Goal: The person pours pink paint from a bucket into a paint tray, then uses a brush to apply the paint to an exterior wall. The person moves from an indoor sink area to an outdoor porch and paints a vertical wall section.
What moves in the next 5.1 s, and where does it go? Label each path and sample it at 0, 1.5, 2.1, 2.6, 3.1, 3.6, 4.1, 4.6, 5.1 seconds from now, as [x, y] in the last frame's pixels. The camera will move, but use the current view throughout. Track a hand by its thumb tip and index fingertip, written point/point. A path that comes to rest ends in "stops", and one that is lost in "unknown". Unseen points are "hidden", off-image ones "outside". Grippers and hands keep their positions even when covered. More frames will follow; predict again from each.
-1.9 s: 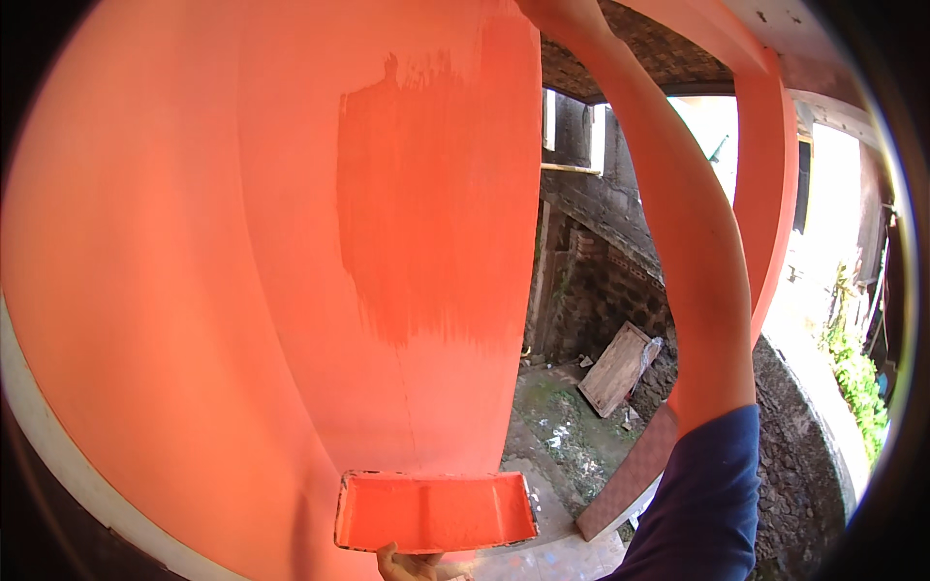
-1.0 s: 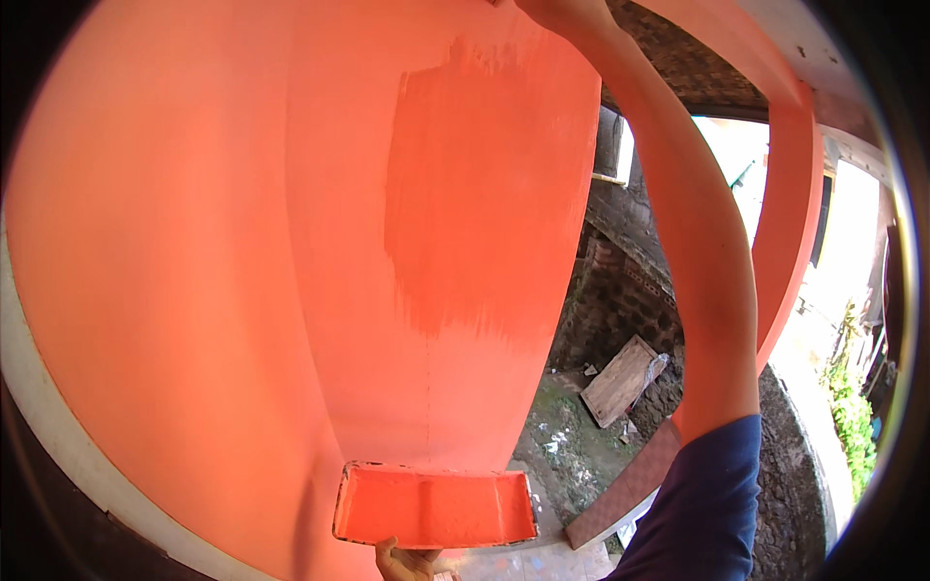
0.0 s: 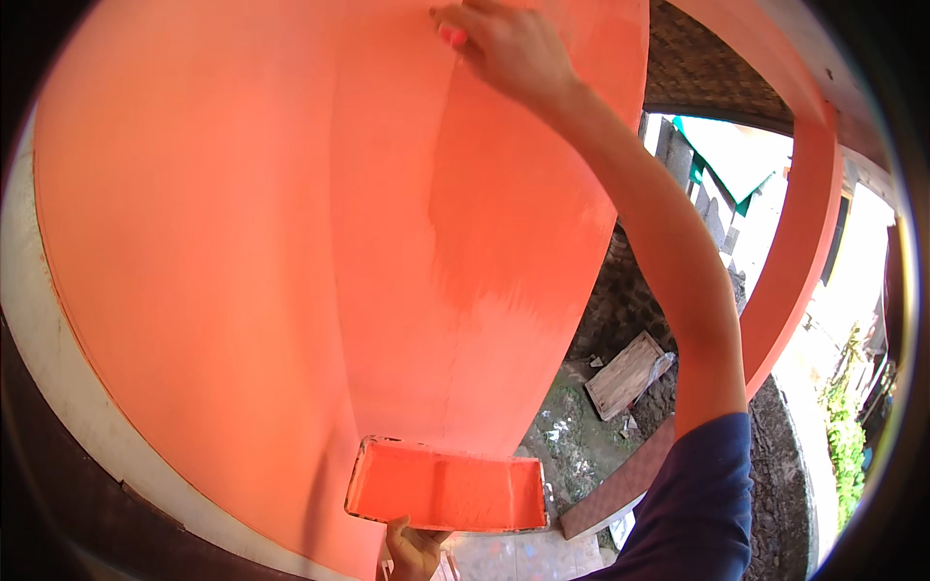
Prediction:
paintbrush with red-tipped handle: [448, 28] [500, 130] [470, 319] [497, 338] [560, 195] [508, 342] [510, 354] [571, 238] [547, 344]
right hand: [451, 50]/[454, 39] [489, 148]/[493, 144] [482, 328]/[473, 318] [502, 366]/[502, 361] [564, 221]/[555, 206] [513, 348]/[508, 339] [518, 378]/[517, 374] [573, 273]/[567, 261] [553, 352]/[547, 344]

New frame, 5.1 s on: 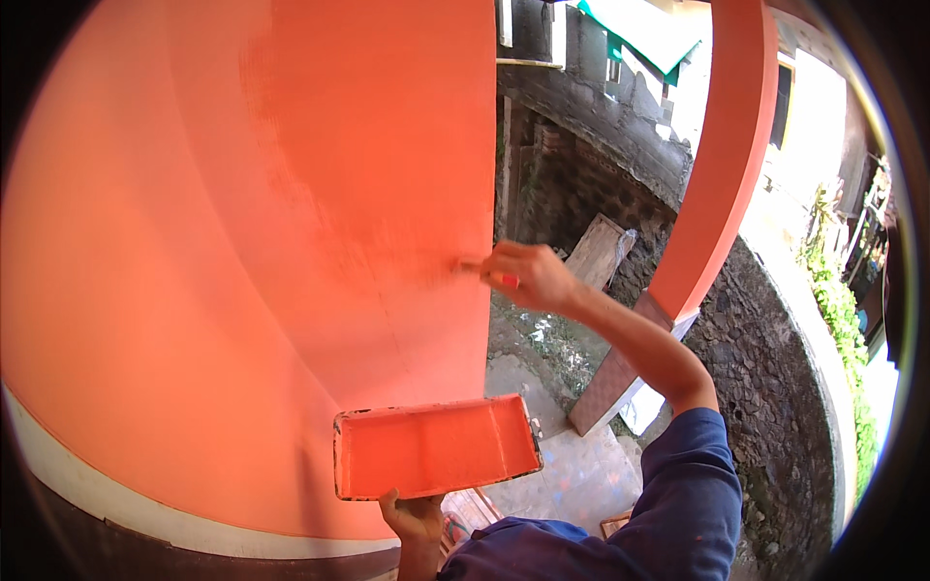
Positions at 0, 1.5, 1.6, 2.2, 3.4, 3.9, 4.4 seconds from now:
paintbrush with red-tipped handle: [485, 272] outside outside outside [466, 328] [481, 25] [478, 272]
right hand: [495, 278]/[485, 272] outside outside unknown

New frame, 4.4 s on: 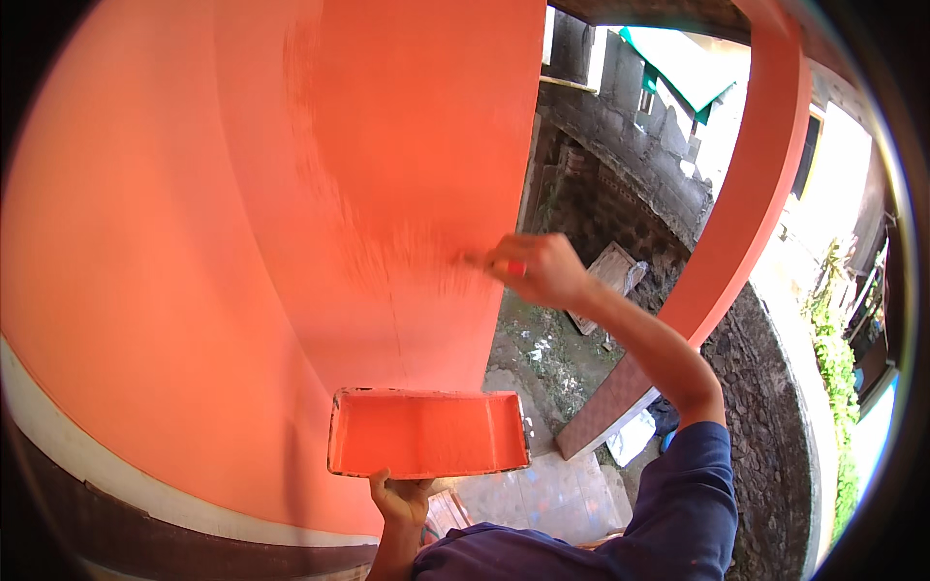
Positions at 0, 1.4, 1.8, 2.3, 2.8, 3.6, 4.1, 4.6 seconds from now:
paintbrush with red-tipped handle: [491, 264] [447, 430] [459, 408] [463, 402] [430, 442] [457, 430] [437, 335] [414, 197]
right hand: [499, 274]/[497, 267] [461, 441]/[448, 434] [469, 403]/[467, 401] [472, 397]/[471, 396] [451, 454]/[433, 456] [463, 437]/[453, 431] [439, 344]/[439, 336] [429, 217]/[410, 209]

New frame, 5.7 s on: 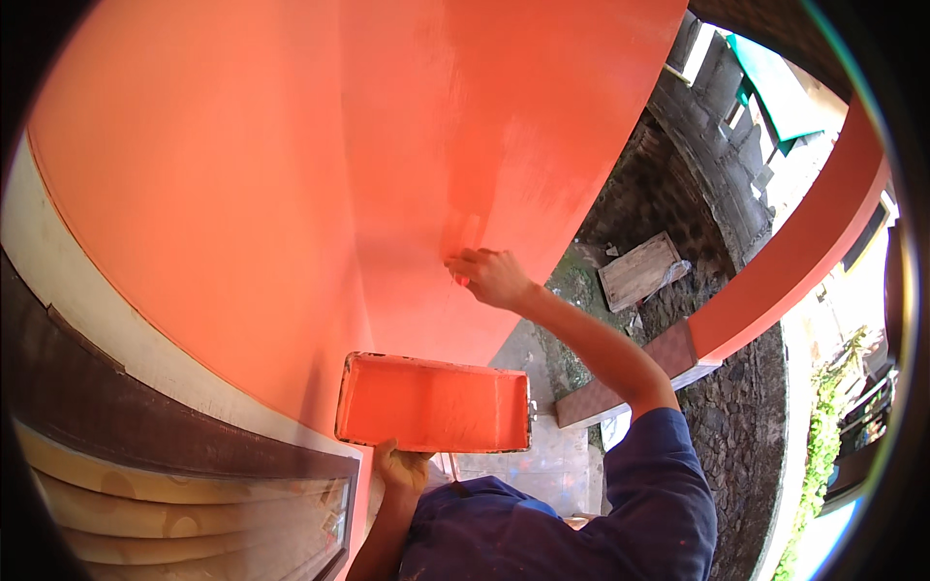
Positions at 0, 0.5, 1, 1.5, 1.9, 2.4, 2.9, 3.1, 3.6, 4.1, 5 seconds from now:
paintbrush with red-tipped handle: [461, 269] [469, 247] [544, 102] [497, 201] [492, 231] [574, 34] [479, 273] [535, 130] [476, 297] [515, 229] [468, 307]
right hand: [467, 274]/[461, 269] [477, 271]/[468, 266] [549, 134]/[532, 114] [514, 215]/[498, 200] [505, 250]/[494, 244] [569, 57]/[558, 38] [490, 277]/[484, 269] [534, 149]/[531, 140] [486, 303]/[475, 296] [522, 253]/[509, 247] [477, 319]/[464, 313]

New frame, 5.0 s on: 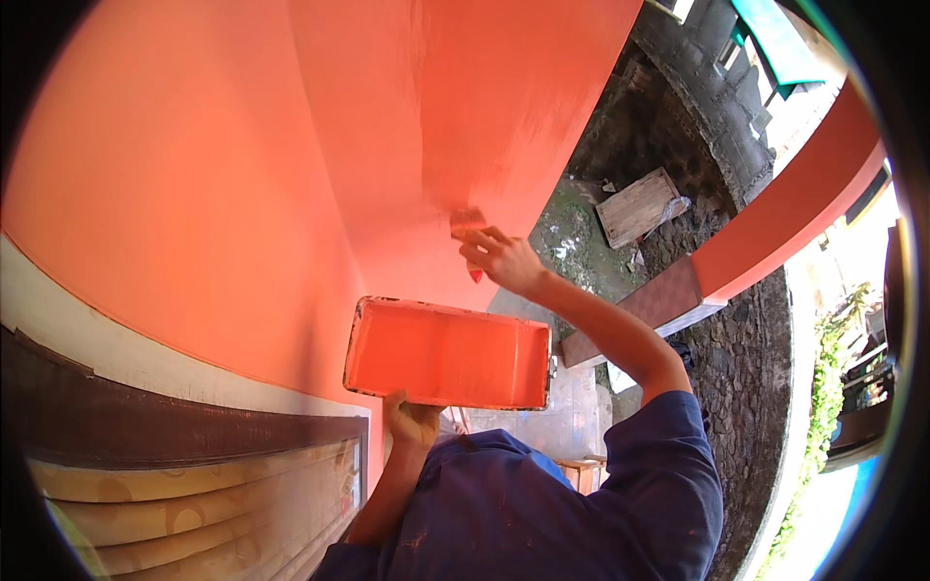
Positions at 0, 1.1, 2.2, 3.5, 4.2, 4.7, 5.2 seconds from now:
paintbrush with red-tipped handle: [471, 240] [553, 125] [533, 286] [508, 238] [522, 234] [577, 137] [633, 72]
right hand: [481, 252]/[467, 247] [548, 138]/[546, 136] [562, 270]/[554, 268] [518, 244]/[506, 241] [534, 237]/[524, 232] [576, 174]/[570, 158] [625, 99]/[626, 83]

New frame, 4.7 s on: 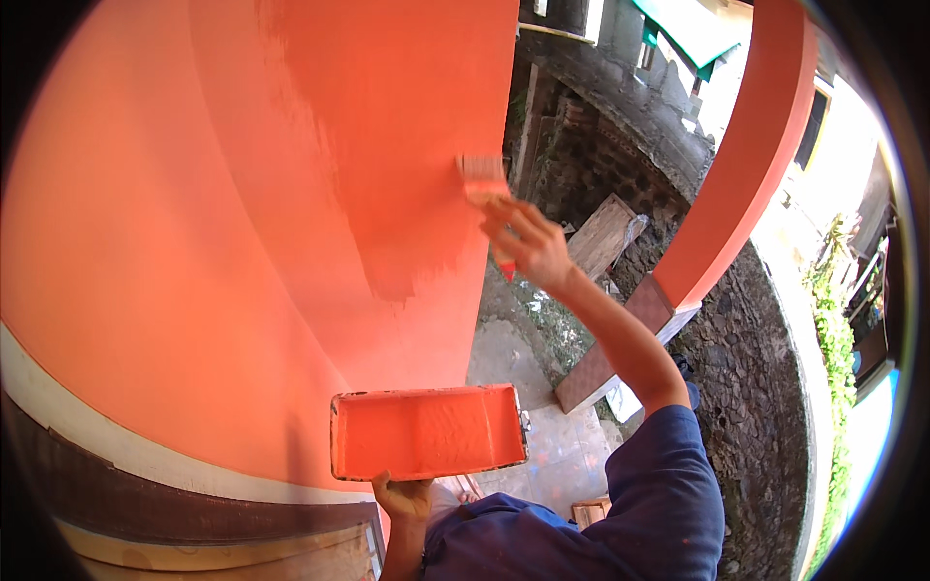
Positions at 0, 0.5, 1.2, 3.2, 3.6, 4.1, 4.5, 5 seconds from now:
paintbrush with red-tipped handle: [491, 206] [519, 131] [509, 84] [487, 220] [511, 62] [451, 160] [460, 49] outside
right hand: [499, 241]/[488, 228] [519, 159]/[513, 145] [507, 103]/[497, 84] [485, 221]/[493, 217] [504, 85]/[503, 71] [448, 161]/[448, 156] [464, 89]/[450, 70] outside

